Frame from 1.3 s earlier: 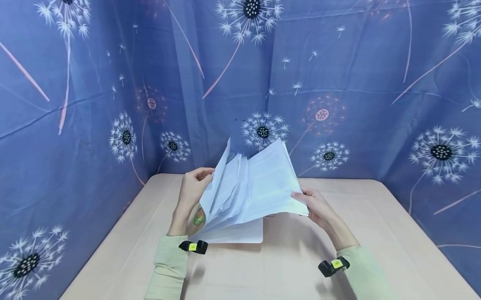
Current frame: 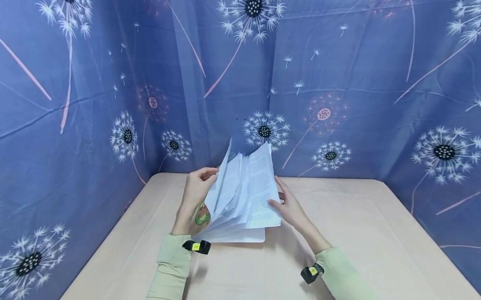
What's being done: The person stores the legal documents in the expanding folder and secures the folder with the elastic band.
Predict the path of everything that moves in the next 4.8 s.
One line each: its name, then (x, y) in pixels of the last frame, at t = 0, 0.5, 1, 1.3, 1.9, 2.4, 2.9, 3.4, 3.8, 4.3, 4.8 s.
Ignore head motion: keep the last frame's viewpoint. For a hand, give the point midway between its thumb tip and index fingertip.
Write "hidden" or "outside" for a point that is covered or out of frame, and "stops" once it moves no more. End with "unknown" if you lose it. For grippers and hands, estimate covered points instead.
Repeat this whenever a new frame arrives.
white printed documents: (259, 190) (259, 196) (257, 197) (255, 199) hidden hidden hidden hidden hidden hidden hidden
left hand: (220, 173) (219, 173) (220, 173) (221, 173) (220, 173) (222, 173) (224, 174) (224, 174) (226, 175) (232, 179) (239, 185)
right hand: (276, 188) (278, 192) (272, 191) (265, 195) (262, 199) (259, 205) (256, 206) (257, 206) (255, 208) (265, 207) (274, 204)

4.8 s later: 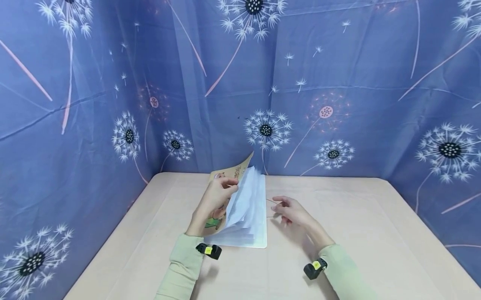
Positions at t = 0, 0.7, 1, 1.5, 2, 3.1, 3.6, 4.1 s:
left hand: (240, 184) (253, 200) (258, 206) (261, 216) (258, 224) (249, 216) stops
right hand: (276, 203) (283, 203) (284, 203) (283, 203) (284, 203) (282, 211) (274, 206) (265, 203)

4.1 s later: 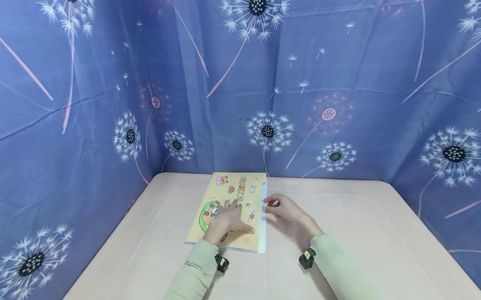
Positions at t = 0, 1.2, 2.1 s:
right hand: (267, 205) (255, 208) (250, 207)

